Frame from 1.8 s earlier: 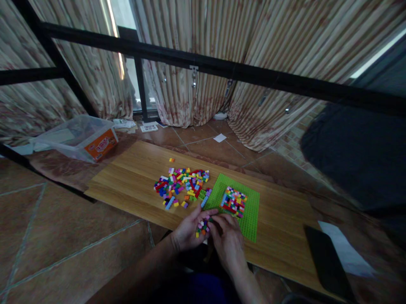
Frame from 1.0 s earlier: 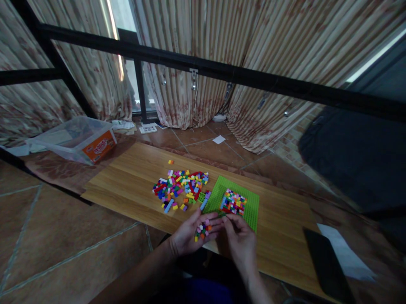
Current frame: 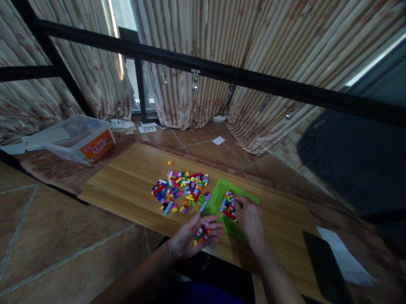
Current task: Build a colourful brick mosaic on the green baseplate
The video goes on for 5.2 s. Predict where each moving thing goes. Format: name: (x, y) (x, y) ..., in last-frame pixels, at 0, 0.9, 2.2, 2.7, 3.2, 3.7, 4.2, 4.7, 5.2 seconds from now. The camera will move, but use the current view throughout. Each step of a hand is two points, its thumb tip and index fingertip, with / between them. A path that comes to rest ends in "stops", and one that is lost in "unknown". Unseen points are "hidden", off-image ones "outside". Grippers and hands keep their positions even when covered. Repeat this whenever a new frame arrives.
right hand: (236, 201)/(233, 201) (238, 196)/(239, 194) (209, 228)/(203, 223) (210, 223)/(206, 222) (245, 208)/(242, 205) (239, 201)/(237, 200) (241, 201)/(239, 201) (239, 197)/(238, 196) (238, 197)/(235, 197)

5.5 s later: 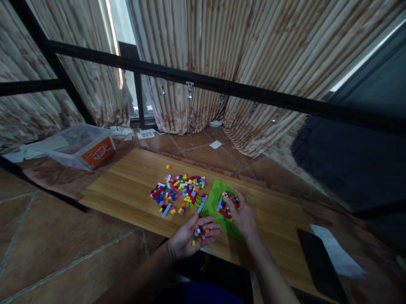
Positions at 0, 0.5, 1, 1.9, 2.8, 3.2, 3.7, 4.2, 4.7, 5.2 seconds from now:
green baseplate with mosaic: (229, 209) (235, 213) (235, 217) stops
small orange brick: hidden (207, 231) (222, 224) (247, 213) (243, 210) (242, 209) hidden hidden hidden hidden
right hand: (228, 200)/(233, 191) (220, 214)/(226, 198) (207, 234)/(202, 227) (247, 215)/(245, 215) (245, 212)/(244, 209) (243, 209)/(242, 209) (242, 208)/(240, 209) (214, 236)/(209, 234) (204, 240)/(201, 240) (229, 227)/(227, 224)

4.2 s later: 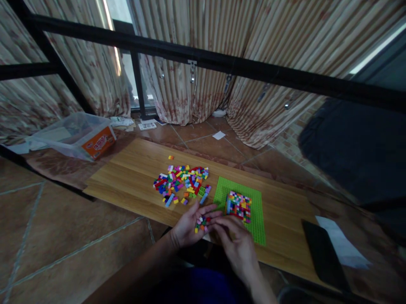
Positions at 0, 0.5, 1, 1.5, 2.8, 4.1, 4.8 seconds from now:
small light-coloured brick: hidden hidden (232, 214) (249, 203) (250, 199) hidden hidden
small orange brick: hidden hidden (203, 227) (203, 228) (204, 228) (205, 223) (252, 206)
right hand: (218, 226)/(213, 224) (208, 230)/(204, 229) (234, 218)/(231, 215) (251, 204)/(249, 203) (247, 202)/(249, 197) (208, 225)/(202, 223) (252, 207)/(252, 205)

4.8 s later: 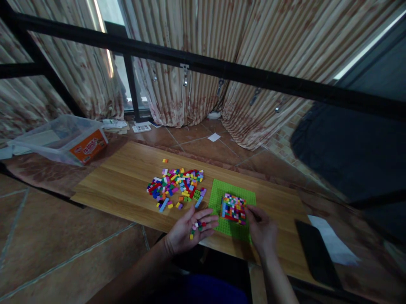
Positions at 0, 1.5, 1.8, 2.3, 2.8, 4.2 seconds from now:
small red brick: hidden hidden hidden (204, 225) (203, 226) (244, 207)
right hand: (247, 209)/(247, 208) (244, 202)/(244, 202) (244, 201)/(243, 201) (218, 224)/(212, 219) (206, 227)/(201, 225) (246, 206)/(245, 206)

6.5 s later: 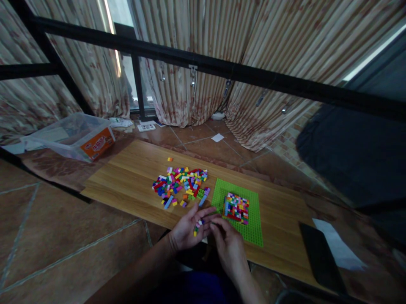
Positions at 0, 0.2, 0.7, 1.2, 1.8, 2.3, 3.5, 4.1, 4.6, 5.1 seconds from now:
small dark green brick: (211, 225) (230, 210) (229, 200) (227, 200) hidden hidden hidden hidden hidden hidden
small purple brick: hidden hidden hidden hidden hidden (203, 223) (217, 216) (232, 211) (234, 203) (230, 200)
right hand: (214, 226)/(208, 223) (233, 215)/(228, 210) (232, 201)/(228, 200) (228, 200)/(226, 199) (231, 204)/(227, 199) (231, 205)/(226, 199) (217, 219)/(215, 214) (235, 212)/(233, 211) (237, 205)/(234, 202) (231, 201)/(230, 201)

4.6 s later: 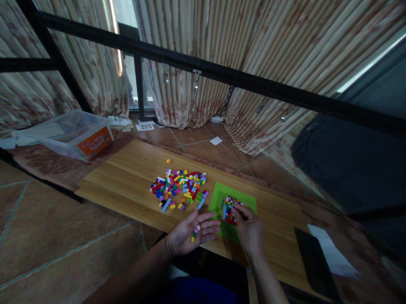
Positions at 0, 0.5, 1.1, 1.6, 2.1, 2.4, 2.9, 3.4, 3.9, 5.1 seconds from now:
small pale pink brick: hidden hidden hidden (198, 228) (198, 227) (198, 227) (197, 229) (233, 210) (232, 206) (230, 205)
right hand: (235, 209)/(233, 206) (230, 205)/(228, 205) (235, 207)/(232, 205) (232, 209)/(226, 204) (232, 211)/(227, 203) (210, 227)/(202, 219) (201, 232)/(194, 230) (236, 212)/(233, 210) (233, 206)/(230, 205) (234, 210)/(228, 205)

